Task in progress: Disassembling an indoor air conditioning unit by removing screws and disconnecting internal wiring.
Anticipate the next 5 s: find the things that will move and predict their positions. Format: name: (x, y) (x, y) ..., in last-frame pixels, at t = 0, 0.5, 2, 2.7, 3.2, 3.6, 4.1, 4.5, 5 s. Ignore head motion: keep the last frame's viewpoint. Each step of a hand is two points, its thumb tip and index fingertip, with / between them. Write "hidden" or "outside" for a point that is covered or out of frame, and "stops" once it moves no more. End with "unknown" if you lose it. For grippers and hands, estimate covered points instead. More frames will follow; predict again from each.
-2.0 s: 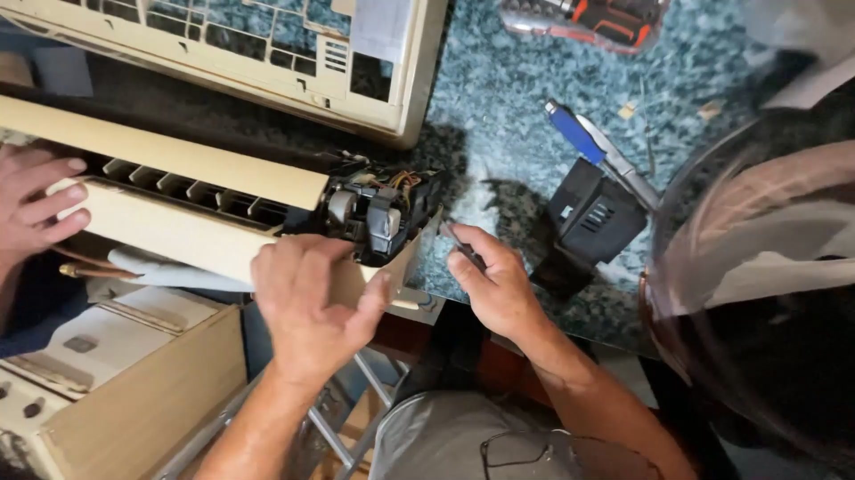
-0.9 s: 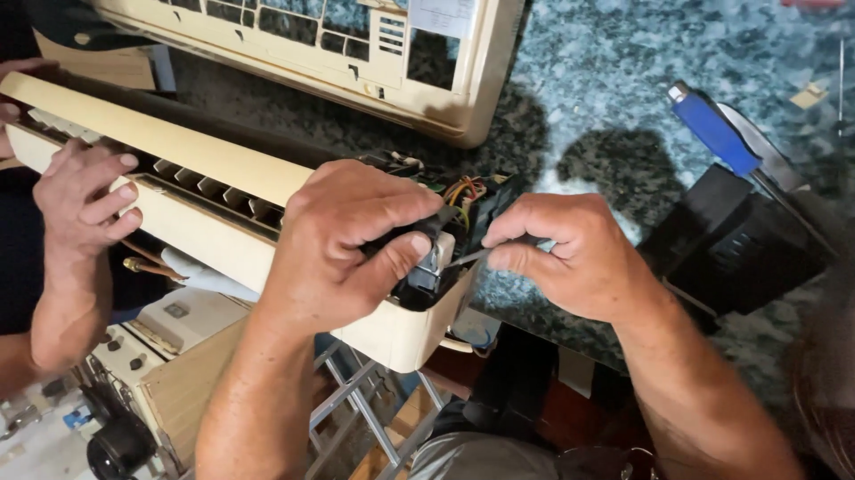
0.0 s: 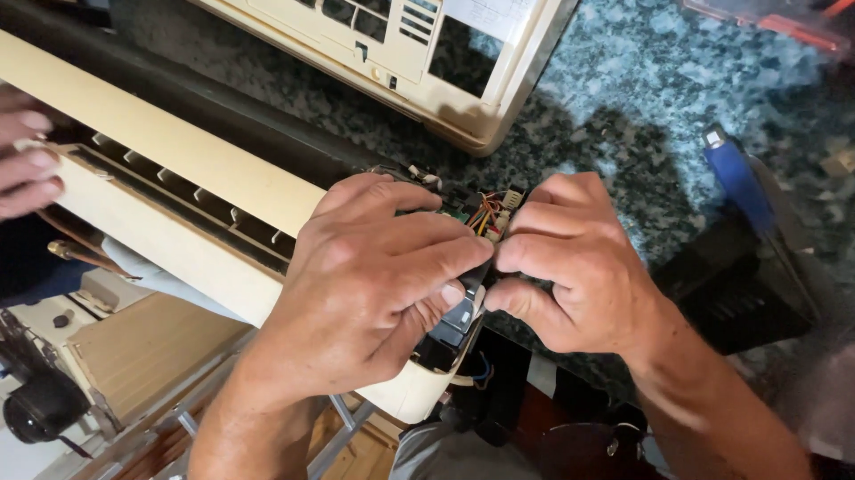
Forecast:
small clear-handled tester screwdriver: (492, 276) (487, 272) (511, 298) (505, 301) (507, 301) (541, 293) (531, 336) (521, 344) (526, 331)
left hand: (473, 284)/(487, 251) (463, 267)/(475, 247) (507, 289)/(485, 273) (481, 286)/(472, 301) (488, 291)/(485, 297) (501, 289)/(497, 287) (496, 290)/(488, 291) (481, 291)/(467, 299) (490, 292)/(475, 299)
right hand: (476, 299)/(506, 280) (487, 297)/(504, 271) (497, 319)/(502, 285) (496, 324)/(501, 286) (502, 326)/(504, 288) (540, 314)/(545, 279) (515, 334)/(538, 316) (494, 330)/(537, 349) (508, 324)/(523, 323)

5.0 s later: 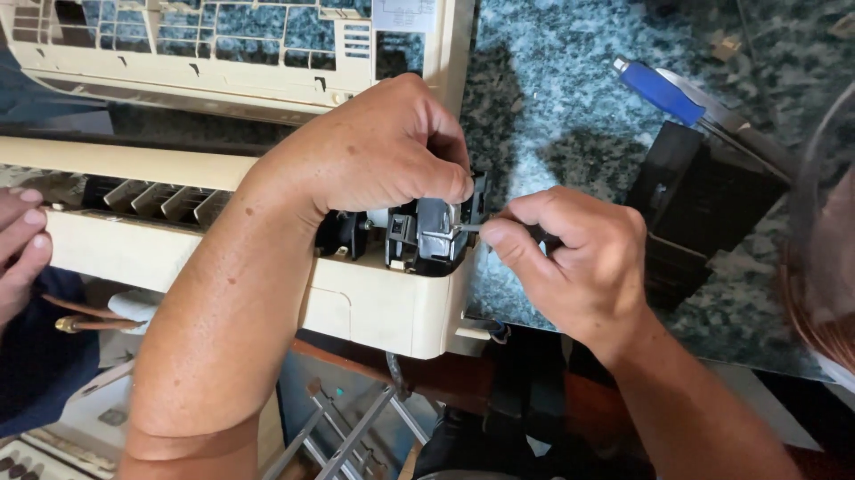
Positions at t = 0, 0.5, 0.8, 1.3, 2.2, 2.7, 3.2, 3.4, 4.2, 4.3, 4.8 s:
small clear-handled tester screwdriver: (510, 228) (509, 232) (531, 211) (532, 221) (539, 233) (532, 236) (529, 241) (529, 241) (510, 233) (515, 238) (564, 197)
left hand: (462, 189)/(451, 202) (461, 188)/(451, 207) (460, 187)/(463, 199) (465, 189)/(464, 195) (476, 181)/(471, 184) (471, 182)/(468, 187) (480, 175)/(465, 191) (478, 176)/(466, 188) (462, 187)/(460, 192) (468, 180)/(460, 187) (482, 180)/(467, 188)
right hand: (491, 224)/(506, 223) (476, 231)/(513, 221) (523, 221)/(529, 191) (525, 234)/(528, 206) (548, 241)/(530, 202) (542, 243)/(533, 214) (539, 253)/(528, 218) (539, 254)/(529, 219) (526, 241)/(517, 238) (517, 264)/(509, 204) (542, 207)/(600, 201)

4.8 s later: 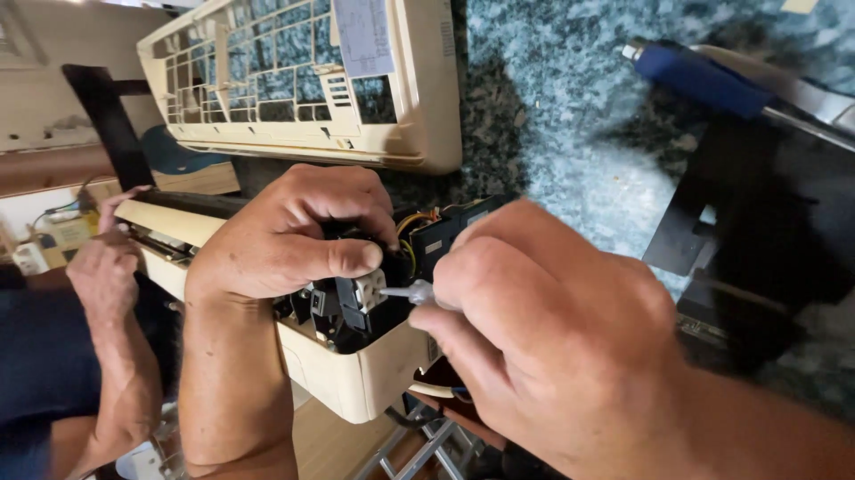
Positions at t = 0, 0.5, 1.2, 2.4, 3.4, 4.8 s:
small clear-handled tester screwdriver: (427, 292) (486, 282) (475, 288) (445, 332) (465, 337) (456, 309)
left hand: (382, 254)/(393, 252) (390, 257)/(399, 254) (391, 261)/(400, 258) (394, 260)/(399, 260) (359, 232)/(393, 252) (361, 227)/(393, 244)
right hand: (417, 297)/(457, 304) (450, 298)/(477, 258) (450, 303)/(469, 265) (440, 387)/(454, 307) (500, 412)/(472, 302) (493, 352)/(458, 277)

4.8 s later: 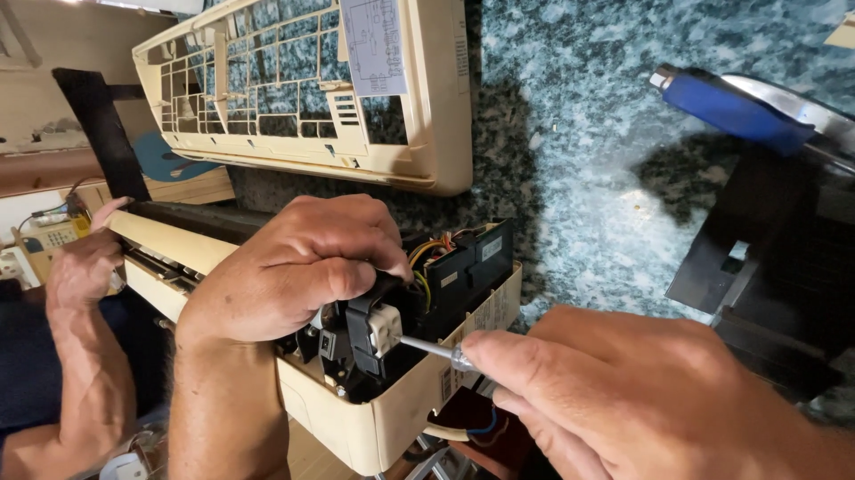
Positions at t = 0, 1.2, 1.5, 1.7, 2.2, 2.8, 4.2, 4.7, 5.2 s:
small clear-handled tester screwdriver: (473, 360) (458, 361) (472, 369) (476, 372) (456, 359) (448, 351) (467, 357) (461, 356) (452, 357)
right hand: (511, 405)/(476, 327) (480, 474)/(465, 348) (511, 430)/(473, 330) (492, 417)/(456, 331) (468, 469)/(451, 331) (444, 442)/(438, 340) (466, 397)/(501, 397) (440, 442)/(468, 369) (448, 376)/(462, 334)

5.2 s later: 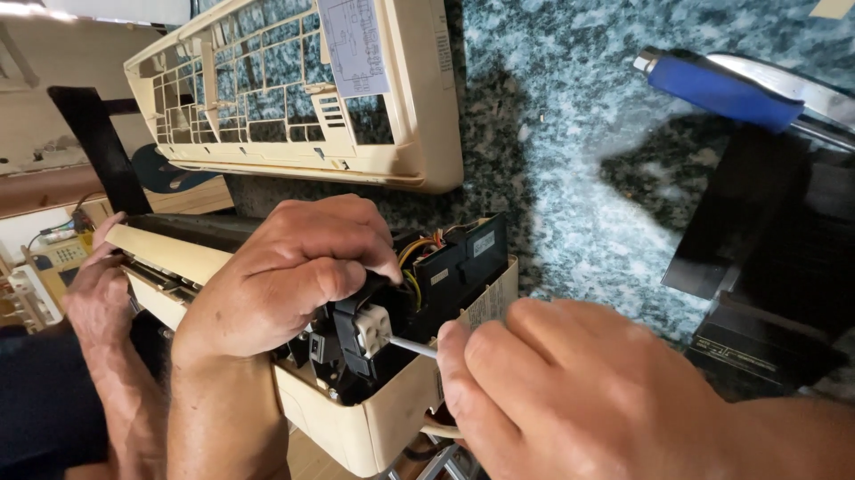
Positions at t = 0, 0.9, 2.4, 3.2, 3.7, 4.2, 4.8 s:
small clear-handled tester screwdriver: (441, 356) (442, 358) (444, 359) (445, 355) (454, 354) (463, 358) (457, 362)
right hand: (438, 376)/(451, 333) (437, 383)/(450, 339) (437, 384)/(462, 358) (424, 424)/(460, 351) (435, 471)/(447, 348) (458, 382)/(510, 392) (450, 389)/(468, 336)

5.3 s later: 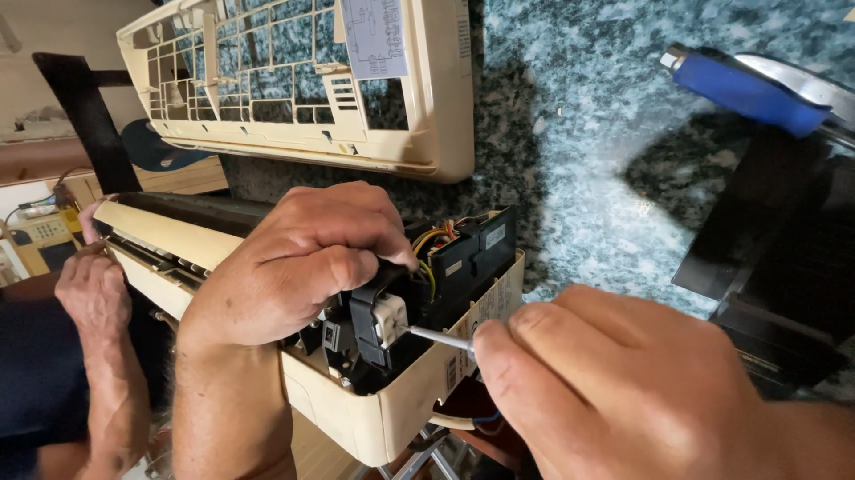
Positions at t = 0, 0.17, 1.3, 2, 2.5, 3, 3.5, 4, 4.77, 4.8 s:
small clear-handled tester screwdriver: (476, 348) (486, 350) (487, 354) (488, 351) (495, 342) (493, 343) (465, 346) (474, 345) (480, 337) (480, 336)
left hand: (373, 259)/(406, 270) (372, 260)/(410, 267) (374, 258)/(411, 270) (373, 258)/(410, 267) (371, 266)/(411, 268) (367, 258)/(400, 273) (345, 236)/(396, 262) (354, 238)/(395, 261) (352, 222)/(389, 257) (351, 222)/(388, 257)
right hand: outside/(460, 345) (479, 397)/(514, 380) (494, 389)/(495, 358) (493, 383)/(530, 395) (502, 362)/(558, 384) (499, 364)/(537, 361) (462, 349)/(466, 332) (473, 345)/(476, 337) (476, 352)/(531, 365) (476, 346)/(523, 360)

